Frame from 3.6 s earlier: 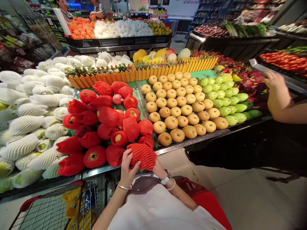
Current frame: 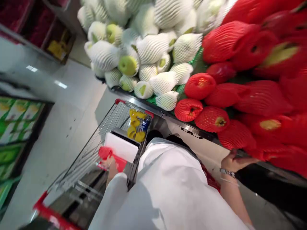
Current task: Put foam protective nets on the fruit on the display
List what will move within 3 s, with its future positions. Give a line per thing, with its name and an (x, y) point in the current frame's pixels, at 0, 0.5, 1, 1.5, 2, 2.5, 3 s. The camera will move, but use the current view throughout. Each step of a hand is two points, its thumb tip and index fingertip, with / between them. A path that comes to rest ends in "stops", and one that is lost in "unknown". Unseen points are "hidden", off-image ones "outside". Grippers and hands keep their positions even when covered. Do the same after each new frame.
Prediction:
red foam net: (106, 153) (137, 147) (294, 116) outside outside outside outside
right hand: (226, 146)/(254, 151) (252, 160)/(278, 163) outside outside outside outside outside

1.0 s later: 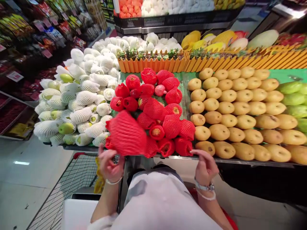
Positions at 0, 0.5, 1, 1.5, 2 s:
red foam net: (127, 134) (175, 131) (181, 149) (165, 140) (181, 162)
left hand: (122, 154)/(118, 154) (177, 152)/(185, 149) (163, 151)/(169, 148) (149, 143)/(152, 139) (168, 141)/(172, 137)
right hand: (200, 158)/(194, 153) (185, 156)/(178, 149) (185, 152)/(183, 151) (192, 147)/(184, 146) (182, 154)/(183, 153)

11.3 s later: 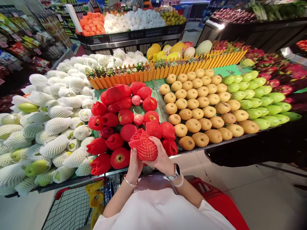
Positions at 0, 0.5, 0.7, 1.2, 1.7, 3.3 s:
red foam net: (143, 146) (141, 154) (140, 150) (137, 151) (141, 152) (143, 158)
round reddish-yellow fruit: (143, 148) (141, 154) (140, 150) (137, 151) (141, 152) (143, 158)
left hand: (133, 147)/(140, 141) (136, 148)/(137, 138) (131, 143)/(134, 144) (121, 146)/(126, 146) (124, 145)/(131, 145) (135, 156)/(134, 157)
right hand: (142, 160)/(149, 138) (141, 167)/(142, 142) (139, 162)/(143, 136) (145, 146)/(148, 145) (152, 145)/(154, 138) unknown

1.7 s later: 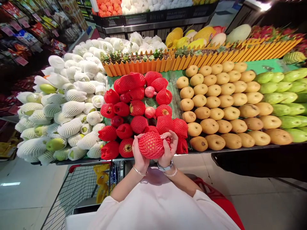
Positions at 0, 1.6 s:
red foam net: (152, 145) (153, 152)
round reddish-yellow fruit: (151, 145) (153, 152)
left hand: (135, 136)/(142, 137) (146, 148)/(145, 150)

